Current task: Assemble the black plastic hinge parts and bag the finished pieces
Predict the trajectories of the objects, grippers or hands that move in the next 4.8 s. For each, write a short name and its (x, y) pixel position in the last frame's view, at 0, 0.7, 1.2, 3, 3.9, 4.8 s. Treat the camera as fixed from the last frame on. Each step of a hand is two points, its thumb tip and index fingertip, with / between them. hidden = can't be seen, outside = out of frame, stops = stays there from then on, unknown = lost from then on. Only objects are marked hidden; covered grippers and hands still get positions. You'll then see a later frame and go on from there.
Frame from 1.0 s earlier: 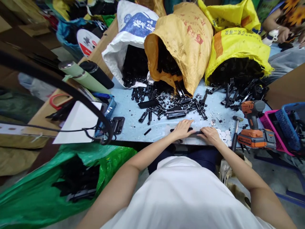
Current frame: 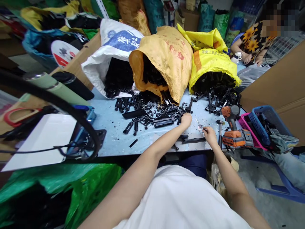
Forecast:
black plastic hinge housing: (182, 137) (177, 137) (179, 136) (162, 146) hidden (174, 122)
black plastic hinge arm: (194, 141) (186, 141) (186, 141) hidden hidden hidden
left hand: (188, 117)/(188, 116) (166, 135)/(167, 133) (167, 138)/(170, 135) unknown
right hand: (202, 130)/(201, 129) (187, 136)/(186, 137) (187, 137)/(185, 135) (163, 130)/(163, 124) (171, 125)/(170, 121) (179, 117)/(179, 114)

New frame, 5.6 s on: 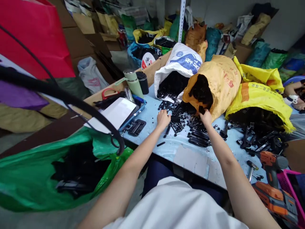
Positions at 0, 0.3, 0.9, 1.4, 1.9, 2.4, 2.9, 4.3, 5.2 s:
black plastic hinge housing: (202, 111) (206, 118) (202, 163) (206, 154) (210, 156) (199, 165) (193, 159) (194, 159) (199, 160)
short black plastic link: hidden hidden (184, 146) (199, 153) hidden hidden hidden hidden (190, 165)
left hand: (170, 115)/(167, 112) (163, 109)/(162, 109) (187, 145)/(185, 146) (199, 154)/(201, 148) (204, 152)/(208, 146) (194, 159)/(199, 160) (195, 163)/(198, 159) (200, 161)/(199, 154) (189, 152)/(187, 153)
right hand: (200, 114)/(204, 110) (205, 122)/(205, 120) (202, 167)/(202, 160) (205, 156)/(202, 146) (205, 158)/(206, 146) (229, 132)/(224, 129) (226, 132)/(221, 128) (207, 169)/(210, 168) (220, 133)/(218, 132)

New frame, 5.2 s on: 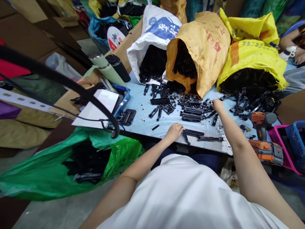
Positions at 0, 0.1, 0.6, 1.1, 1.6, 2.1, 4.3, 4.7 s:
black plastic hinge housing: (194, 133) (194, 133) (195, 133) (194, 133) (200, 134) (204, 154) hidden hidden
black plastic hinge arm: (210, 139) (210, 139) (210, 139) (204, 136) (207, 137) hidden hidden hidden
left hand: (183, 128)/(182, 129) (184, 128)/(182, 130) (185, 131)/(186, 129) (185, 132)/(187, 129) (195, 140)/(197, 132) (199, 143)/(197, 151) (177, 103)/(173, 97) (147, 87)/(143, 84)
right hand: (213, 105)/(212, 104) (213, 106)/(211, 104) (205, 131)/(205, 132) (206, 134)/(202, 133) (204, 140)/(206, 135) (221, 148)/(216, 155) unknown

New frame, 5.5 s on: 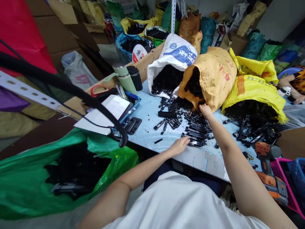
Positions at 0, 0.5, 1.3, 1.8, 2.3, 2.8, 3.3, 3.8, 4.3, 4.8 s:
black plastic hinge housing: hidden (198, 139) (199, 131) (205, 154) (208, 154) (210, 154) (214, 153) (214, 152) (210, 156) (196, 159)
short black plastic link: hidden hidden hidden (195, 146) (197, 146) (200, 146) (202, 147) hidden hidden hidden
left hand: (187, 140)/(190, 138) (195, 154)/(196, 151) (197, 147)/(198, 145) (197, 147)/(199, 142) (199, 141)/(201, 135) (204, 147)/(206, 141) (206, 147)/(207, 142) (206, 149)/(209, 139) (203, 148)/(208, 142) (190, 157)/(196, 153)
right hand: (201, 108)/(199, 108) (216, 142)/(217, 143) (199, 136)/(197, 128) (202, 146)/(199, 138) (195, 154)/(191, 144) (210, 145)/(205, 134) (211, 145)/(206, 135) (210, 150)/(207, 137) (204, 151)/(204, 138) (233, 132)/(231, 128)

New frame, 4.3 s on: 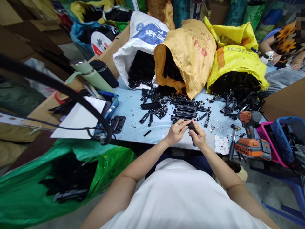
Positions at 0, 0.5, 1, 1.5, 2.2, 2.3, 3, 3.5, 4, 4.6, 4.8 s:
black plastic hinge housing: (193, 132) (187, 139) (185, 135) (182, 135) (181, 135) (184, 134) (184, 134) (184, 134) (184, 134) (190, 133) (189, 137)
black plastic hinge arm: hidden hidden (217, 109) (201, 140) (198, 136) (196, 137) (200, 139) (200, 139) (200, 139) (194, 137) (196, 138)
left hand: (186, 126)/(191, 120) (181, 139)/(187, 135) (183, 136)/(186, 132) (192, 144)/(191, 135) (191, 138)/(190, 129) (182, 124)/(183, 118) (171, 119)/(173, 119) (173, 131)/(175, 132) (173, 134)/(176, 131) (187, 138)/(188, 131) (188, 132)/(184, 135)
right hand: (189, 130)/(188, 118) (220, 107)/(218, 104) (219, 110)/(218, 111) (195, 144)/(197, 143) (194, 139)/(196, 138) (194, 140)/(197, 138) (213, 108)/(208, 105) (208, 111)/(208, 111) (195, 134)/(192, 134) (194, 139)/(195, 133) (195, 139)/(201, 139)

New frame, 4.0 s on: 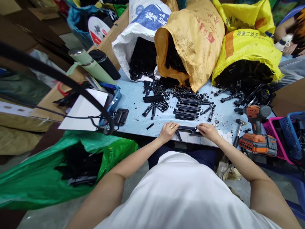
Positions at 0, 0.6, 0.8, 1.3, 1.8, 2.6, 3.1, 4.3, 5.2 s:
black plastic hinge housing: (187, 128) (193, 128) (192, 132) (198, 156) (188, 129) (187, 123) (187, 123) hidden hidden
black plastic hinge housing: (153, 99) (153, 99) (153, 99) (153, 99) (153, 99) (157, 101) (174, 96) (195, 128) (196, 121)
short black plastic link: hidden hidden hidden hidden hidden hidden hidden (184, 125) (190, 120)
left hand: (176, 128)/(179, 125) (190, 132)/(191, 126) (191, 126)/(187, 129) (184, 144)/(195, 149) (191, 133)/(193, 127) (145, 84)/(143, 82) (146, 83)/(144, 81) (188, 125)/(190, 117) (191, 122)/(195, 113)
right hand: (198, 129)/(195, 129) (197, 134)/(198, 128) (198, 134)/(204, 134) (209, 148)/(194, 143) (192, 102)/(191, 100) (154, 98)/(153, 94) (173, 100)/(175, 96) (195, 122)/(191, 115) (193, 126)/(193, 112)

